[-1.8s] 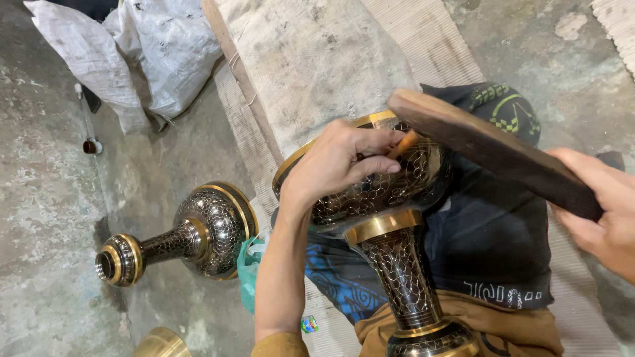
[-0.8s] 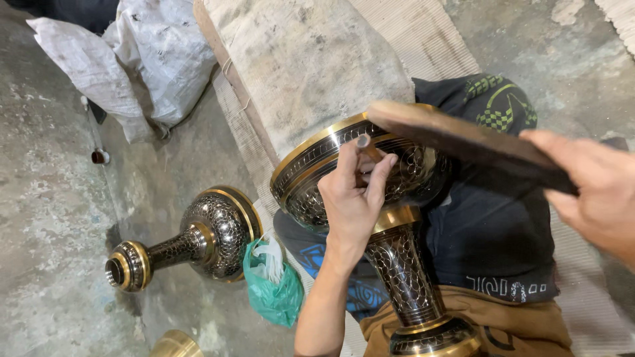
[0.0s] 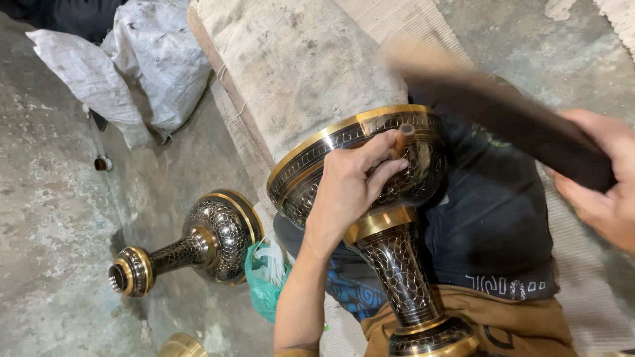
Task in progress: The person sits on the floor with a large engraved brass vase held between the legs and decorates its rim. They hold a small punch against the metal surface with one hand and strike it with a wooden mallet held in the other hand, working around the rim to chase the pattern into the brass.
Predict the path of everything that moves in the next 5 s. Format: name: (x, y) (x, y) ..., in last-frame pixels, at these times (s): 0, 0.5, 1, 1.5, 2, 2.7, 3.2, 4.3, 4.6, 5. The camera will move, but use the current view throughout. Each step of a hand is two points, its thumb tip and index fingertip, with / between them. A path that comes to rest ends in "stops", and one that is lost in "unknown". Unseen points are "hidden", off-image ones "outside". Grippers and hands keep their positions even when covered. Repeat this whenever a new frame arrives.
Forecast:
flat dark wooden mallet: (501, 114) (499, 167) (515, 172) (505, 166) (536, 134) (520, 143) (515, 119) (489, 199) (533, 174) (536, 150)
small orange-brown punch: (402, 141) (416, 150) (422, 142) (433, 151) (423, 142) (376, 127) (389, 132) (424, 141) (431, 149) (416, 134)
left hand: (405, 163)/(396, 133) (414, 170)/(419, 142) (415, 169)/(424, 138) (418, 171)/(427, 150) (416, 164)/(424, 133) (389, 149)/(376, 113) (398, 155)/(389, 114) (414, 168)/(430, 140) (416, 168)/(439, 139) (412, 159)/(420, 123)
right hand: (554, 172)/(552, 132) (544, 210)/(549, 172) (525, 229)/(547, 190) (528, 227)/(544, 188) (543, 196)/(566, 159) (552, 197)/(556, 158) (577, 179)/(565, 127) (519, 249)/(526, 211) (528, 229)/(553, 199) (542, 209)/(560, 169)

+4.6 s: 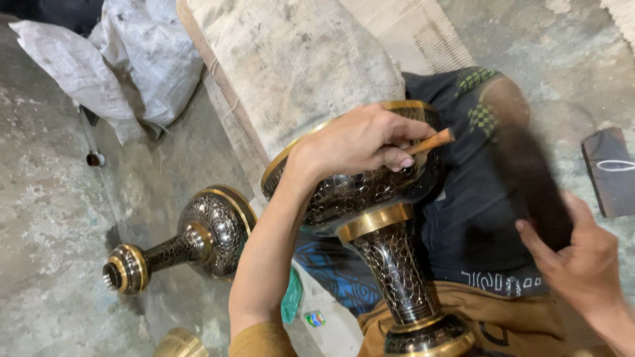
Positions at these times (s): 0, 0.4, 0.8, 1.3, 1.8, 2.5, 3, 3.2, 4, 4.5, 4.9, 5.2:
flat dark wooden mallet: (531, 169) (535, 144) (517, 123) (502, 88) (527, 96) (547, 148) (512, 145) (505, 116) (476, 89) (465, 75) (504, 107) (498, 149)
small orange-brown punch: (429, 144) (413, 129) (375, 122) (360, 123) (390, 120) (416, 128) (404, 121) (387, 115) (342, 123) (360, 112) (395, 116) (397, 113)
left hand: (413, 164)/(437, 134) (409, 155)/(417, 118) (387, 146)/(378, 114) (378, 141)/(355, 112) (397, 145)/(388, 113) (405, 153)/(421, 123) (402, 146)/(405, 116) (390, 145)/(388, 113) (365, 133)/(336, 117) (376, 132)/(356, 102) (393, 143)/(396, 105) (396, 142)/(402, 103)
right hand: (525, 224)/(551, 194) (539, 204)/(558, 164) (572, 184)/(562, 145) (566, 164)/(557, 110) (572, 168)/(563, 135) (522, 221)/(538, 198) (545, 196)/(559, 152) (574, 168)/(559, 115) (562, 130)/(529, 68) (570, 112)/(528, 46) (553, 161)/(556, 107) (543, 201)/(537, 153)

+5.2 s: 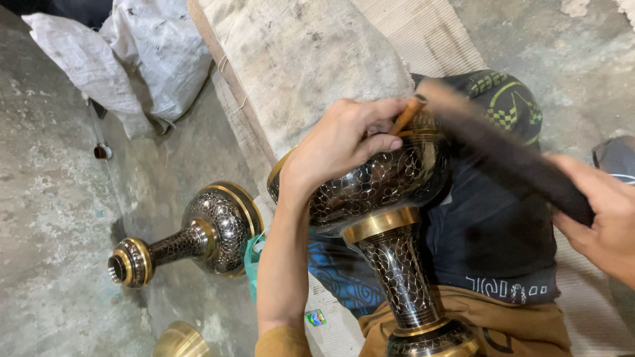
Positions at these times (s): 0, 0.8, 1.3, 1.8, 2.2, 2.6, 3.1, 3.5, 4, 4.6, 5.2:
flat dark wooden mallet: (508, 154) (515, 82) (518, 90) (501, 113) (487, 96) (480, 80) (457, 69) (467, 54) (382, 38) (457, 39) (483, 115)
small orange-brown punch: (407, 115) (380, 113) (392, 114) (357, 113) (367, 114) (370, 114) (266, 171) (279, 181) (292, 191) (272, 173) (372, 103)
engraved brass vase with wide bowl: (379, 201) (379, 201) (379, 201) (379, 201) (379, 201) (379, 201) (379, 200) (385, 191) (382, 188) (373, 204) (370, 210)
left hand: (405, 144)/(413, 104) (388, 141)/(379, 100) (392, 139)/(394, 105) (376, 133)/(353, 112) (380, 136)/(366, 109) (382, 138)/(368, 106) (282, 178)/(273, 165) (292, 189)/(287, 180) (305, 188)/(301, 180) (295, 175)/(285, 176) (383, 129)/(370, 83)
right hand: (552, 207)/(548, 159) (584, 157)/(559, 97) (559, 159)/(547, 114) (589, 153)/(554, 92) (585, 130)/(547, 64) (578, 143)/(547, 71) (471, 145)/(484, 115) (453, 108)/(460, 73) (414, 108)/(431, 59) (450, 124)/(473, 93) (526, 163)/(522, 114)

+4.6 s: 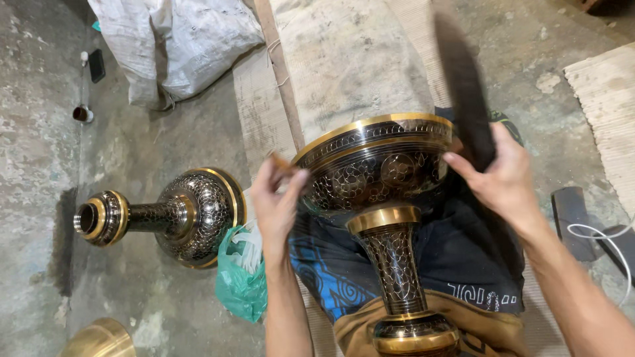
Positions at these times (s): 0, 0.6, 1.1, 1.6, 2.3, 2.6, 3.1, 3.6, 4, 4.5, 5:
flat dark wooden mallet: (464, 91) (470, 158) (505, 112) (509, 127) (495, 161) (540, 130) (540, 110) (489, 100) (488, 104) (524, 120) (512, 173)
small orange-brown punch: (283, 166) (396, 119) (405, 122) (410, 124) (408, 120) (414, 119) (409, 115) (387, 122) (380, 123) (397, 118) (431, 146)
left hand: (304, 172)/(293, 172) (399, 142)/(399, 102) (404, 147)/(410, 108) (411, 148)/(416, 109) (404, 145)/(407, 113) (411, 141)/(420, 104) (408, 139)/(408, 109) (400, 137)/(387, 111) (397, 139)/(380, 117) (404, 143)/(397, 106) (416, 165)/(438, 137)
right hand: (447, 156)/(468, 136) (499, 203)/(500, 163) (534, 154)/(536, 100) (547, 172)/(533, 128) (546, 209)/(531, 155) (545, 188)/(571, 132) (572, 156)/(562, 106) (578, 119)/(531, 70) (575, 119)/(529, 76) (549, 170)/(549, 123) (535, 225)/(547, 186)

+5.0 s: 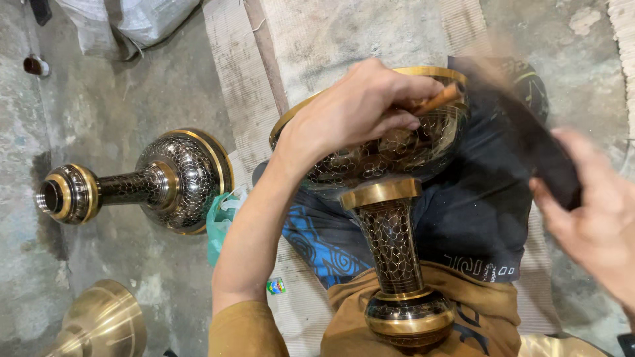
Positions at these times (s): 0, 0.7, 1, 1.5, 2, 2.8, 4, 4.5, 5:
flat dark wooden mallet: (526, 129) (593, 128) (574, 100) (527, 66) (504, 50) (528, 100) (553, 122) (525, 74) (503, 56)
small orange-brown punch: (438, 101) (438, 108) (421, 88) (403, 81) (379, 93) (414, 94) (427, 107) (401, 96) (367, 108)
left hand: (418, 125)/(446, 91) (416, 131)/(436, 108) (410, 116)/(424, 78) (403, 109)/(403, 65) (394, 112)/(374, 85) (407, 122)/(421, 74) (416, 131)/(434, 91) (398, 122)/(399, 80) (381, 126)/(367, 95)
right hand: (543, 187)/(566, 145) (552, 191)/(587, 164) (581, 157)/(601, 109) (608, 115)/(620, 59) (604, 86)/(574, 19) (574, 149)/(581, 107) (582, 167)/(596, 138) (593, 114)/(598, 71) (588, 107)/(572, 50)

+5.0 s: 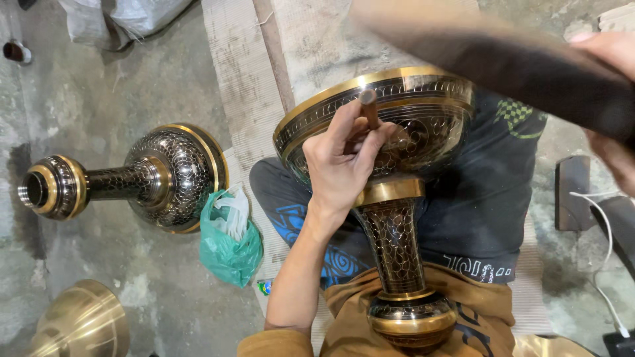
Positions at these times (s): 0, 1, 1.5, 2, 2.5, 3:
flat dark wooden mallet: (501, 64) (544, 120) (553, 157) (529, 178) (572, 163) (504, 111)
small orange-brown punch: (370, 109) (426, 105) (438, 120) (438, 133) (438, 131) (402, 114)
left hand: (383, 127)/(371, 96) (414, 131)/(426, 95) (418, 144)/(442, 112) (417, 152)/(448, 128) (416, 148)/(439, 125) (398, 136)/(403, 101)
right hand: (580, 116)/(566, 61) (576, 184)/(587, 135) (550, 210)/(573, 177) (533, 219)/(571, 186) (548, 212)/(588, 173) (578, 159)/(568, 105)

